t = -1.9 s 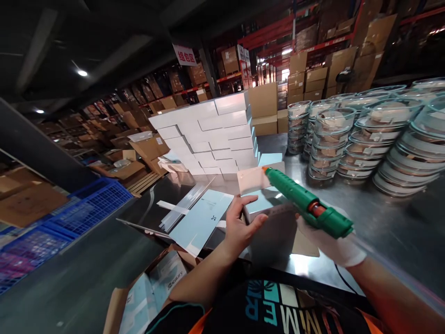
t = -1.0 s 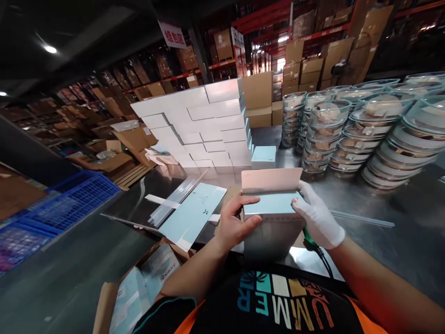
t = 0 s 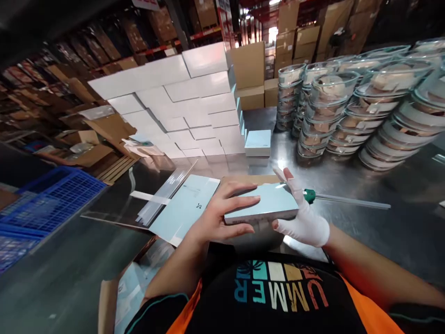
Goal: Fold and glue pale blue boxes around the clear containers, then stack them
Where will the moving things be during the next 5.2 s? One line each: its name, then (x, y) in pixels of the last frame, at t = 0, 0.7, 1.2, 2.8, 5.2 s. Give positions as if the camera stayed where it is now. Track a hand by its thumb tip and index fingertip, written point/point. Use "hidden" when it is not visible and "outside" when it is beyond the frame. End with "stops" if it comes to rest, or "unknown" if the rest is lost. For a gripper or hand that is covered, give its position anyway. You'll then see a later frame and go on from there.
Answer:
green hot glue gun: (309, 196) (309, 196) (309, 196) (309, 196) (307, 210)
pale blue box: (261, 206) (250, 225) (196, 155) (248, 183) (266, 206)
clear lidded container: (334, 87) (334, 87) (338, 86) outside hidden
stack of clear containers: (320, 132) (320, 132) (323, 129) (354, 162) (354, 162)
left hand: (255, 231)/(263, 199) (253, 223)/(273, 198) (206, 181)/(192, 170) (244, 210)/(224, 186) (260, 211)/(247, 196)
right hand: (269, 225)/(285, 167) (271, 215)/(255, 211) (316, 101)/(321, 91) outside (295, 217)/(298, 217)

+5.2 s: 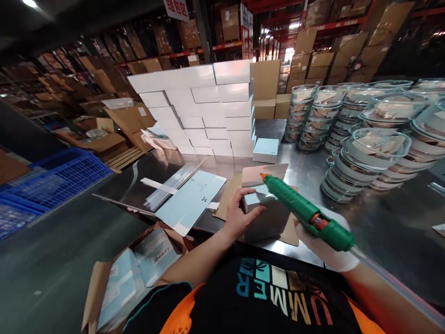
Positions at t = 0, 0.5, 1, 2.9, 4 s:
green hot glue gun: (306, 212) (319, 194) (304, 213) stops
pale blue box: (266, 209) (262, 207) (263, 210) (267, 140) (267, 140)
pale blue box: (191, 201) (191, 201) (191, 201) (194, 199) (254, 197)
left hand: (264, 205)/(254, 192) (256, 201)/(246, 190) (252, 198)/(247, 189) (195, 194)/(184, 186) (236, 201)/(242, 190)
right hand: (295, 215)/(297, 216) (305, 196)/(301, 202) unknown

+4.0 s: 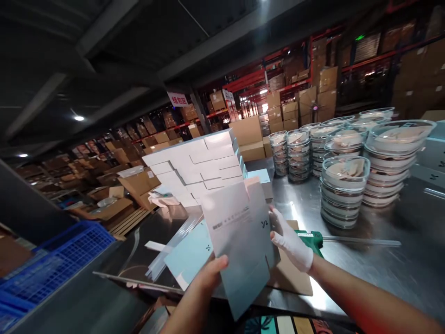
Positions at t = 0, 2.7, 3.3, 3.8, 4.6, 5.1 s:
green hot glue gun: (313, 242) hidden (302, 274) stops
pale blue box: (240, 243) (252, 255) (262, 250) (255, 249) (215, 207) (256, 218)
clear lidded container: (346, 172) (346, 172) (346, 172) (346, 172) (342, 171) (330, 157)
left hand: (227, 251)/(236, 236) (238, 237)/(232, 224) (251, 248)/(246, 232) (251, 258)/(254, 242) (211, 230)/(176, 210) (242, 242)/(224, 224)

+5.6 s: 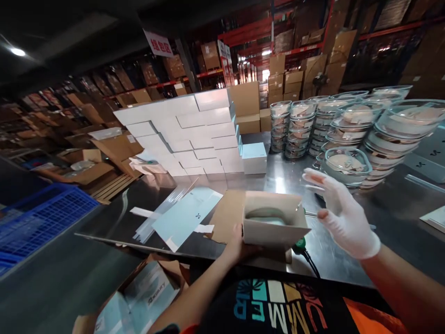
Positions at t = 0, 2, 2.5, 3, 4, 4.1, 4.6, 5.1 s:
green hot glue gun: (300, 247) hidden (303, 201) (296, 212) stops
pale blue box: (273, 225) (257, 222) (253, 218) (258, 221) (255, 221) (255, 220) (257, 217) (252, 143)
pale blue box: (186, 217) (186, 217) (186, 217) (186, 217) (186, 217) (186, 217) (186, 217) (193, 210)
left hand: (263, 249)/(253, 225) (253, 221)/(243, 208) (247, 216)/(238, 205) (244, 215)/(241, 205) (249, 228)/(250, 215) (248, 227)/(251, 217) (221, 204)/(215, 189) (186, 212)/(177, 205)

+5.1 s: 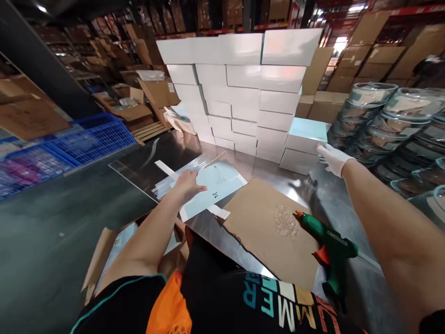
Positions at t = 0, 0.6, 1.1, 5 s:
pale blue box: (212, 187) (201, 158) (307, 258) (317, 306)
left hand: (205, 187)/(198, 176) (189, 151)/(182, 158) (277, 264)/(279, 209) (287, 246)/(271, 207)
right hand: (319, 140)/(317, 141) (308, 222)/(302, 206) (342, 258)/(310, 197) unknown

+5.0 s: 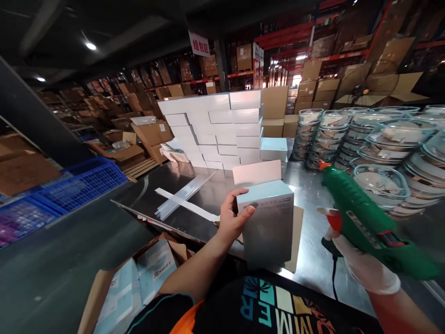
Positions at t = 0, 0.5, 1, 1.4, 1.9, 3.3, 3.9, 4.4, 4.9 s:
green hot glue gun: hidden hidden (311, 229) (317, 249) stops
pale blue box: (266, 223) (271, 218) (271, 226) (287, 229) (278, 231) (359, 195) (279, 214) (284, 232) (279, 225)
clear lidded container: (381, 182) (381, 182) (381, 182) (381, 182) (381, 182) hidden (383, 203) (288, 206) (278, 217)
left hand: (254, 206)/(246, 192) (271, 219)/(260, 199) (253, 205)/(247, 192) (272, 220)/(268, 205) (271, 225)/(272, 219) (330, 218)/(335, 206) (261, 232)/(250, 209) (265, 259)/(261, 228) (267, 242)/(267, 227)

